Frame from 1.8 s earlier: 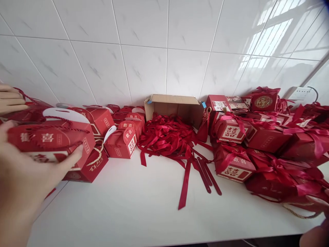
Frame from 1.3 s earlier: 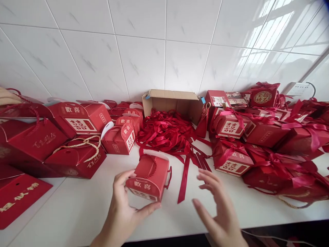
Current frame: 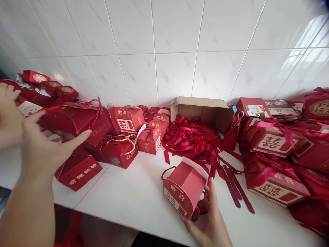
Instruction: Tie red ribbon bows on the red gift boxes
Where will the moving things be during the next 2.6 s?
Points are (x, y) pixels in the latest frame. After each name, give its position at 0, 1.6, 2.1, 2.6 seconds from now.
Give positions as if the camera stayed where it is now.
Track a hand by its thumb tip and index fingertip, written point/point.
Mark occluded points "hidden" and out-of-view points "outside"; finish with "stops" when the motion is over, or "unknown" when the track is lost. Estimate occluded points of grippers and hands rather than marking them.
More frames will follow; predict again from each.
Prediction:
red double-happiness gift box: (184, 187) hidden hidden (190, 193)
red double-happiness gift box: (127, 119) (127, 119) (126, 120) (109, 125)

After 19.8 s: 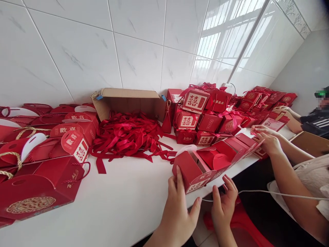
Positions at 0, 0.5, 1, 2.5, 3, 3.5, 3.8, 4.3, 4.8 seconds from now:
dark red gift box with gold emblem and red cord: (41, 188) (41, 188) (41, 188) hidden (146, 191) (161, 182) (161, 182) (164, 180) (169, 178)
dark red gift box with gold cord: (7, 175) (7, 175) (7, 175) hidden (100, 192) (120, 192) (121, 192) (125, 190) (133, 186)
left hand: (194, 196)/(179, 167) (190, 213)/(173, 175) (23, 223)/outside unknown
right hand: (215, 187)/(223, 178) (220, 211)/(227, 200) (153, 224)/(147, 229) (143, 228)/(135, 229) (159, 228)/(153, 234) unknown

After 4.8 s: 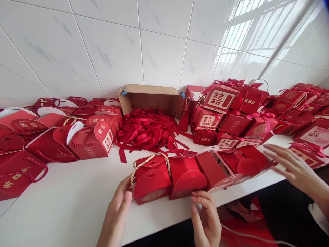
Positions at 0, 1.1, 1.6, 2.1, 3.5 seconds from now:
dark red gift box with gold emblem and red cord: (186, 176) (226, 173) (233, 171) stops
dark red gift box with gold cord: (152, 178) (192, 179) (196, 180) (194, 180) (200, 177)
red double-happiness gift box: (216, 170) (248, 165) (241, 160) (241, 160) hidden
dark red gift box with gold emblem and lettering: (18, 175) (18, 175) (18, 175) hidden (169, 185)
dark red gift box with gold emblem: outside outside outside hidden (139, 174)
left hand: (132, 185)/(137, 170) (184, 204)/(177, 175) unknown
right hand: (195, 207)/(193, 201) (184, 199)/(209, 190) (189, 193)/(210, 183) (193, 193)/(208, 185) (194, 199)/(220, 190)

